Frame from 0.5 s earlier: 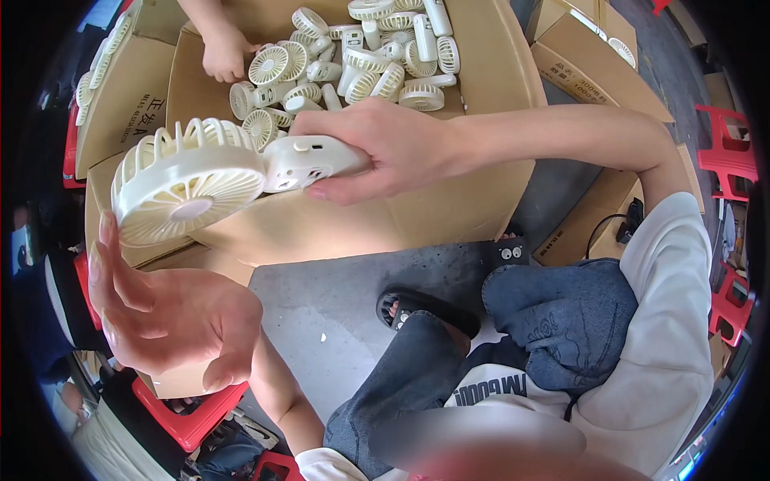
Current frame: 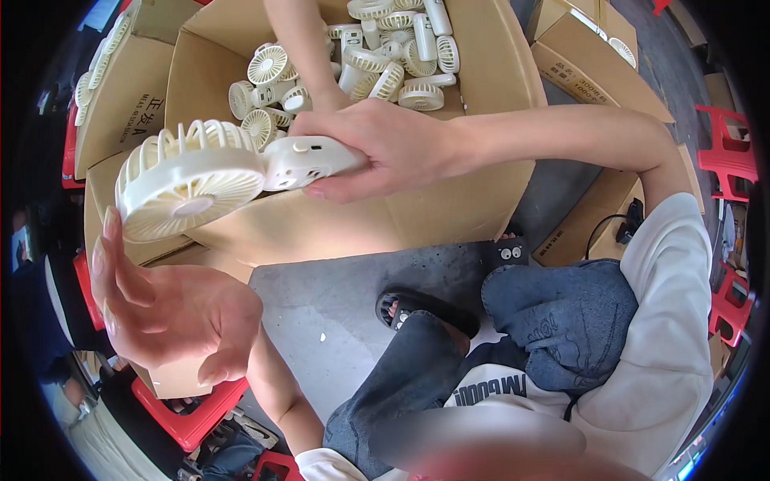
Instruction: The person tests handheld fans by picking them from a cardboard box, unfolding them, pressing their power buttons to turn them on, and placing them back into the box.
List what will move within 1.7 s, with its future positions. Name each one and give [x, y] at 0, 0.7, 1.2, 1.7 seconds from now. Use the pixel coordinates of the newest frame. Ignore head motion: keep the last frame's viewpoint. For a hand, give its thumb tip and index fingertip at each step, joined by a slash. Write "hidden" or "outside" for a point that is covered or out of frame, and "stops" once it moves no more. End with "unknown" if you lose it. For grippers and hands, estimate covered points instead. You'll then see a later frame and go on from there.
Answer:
white handheld fan: [236, 173] [244, 194] [221, 173] [302, 78]
left hand: [201, 391]/[86, 282] [148, 349]/[83, 226] [171, 392]/[70, 281] [241, 121]/[231, 108]
right hand: [316, 196]/[301, 158] [310, 208]/[312, 213] [303, 192]/[289, 157] [323, 91]/[330, 78]

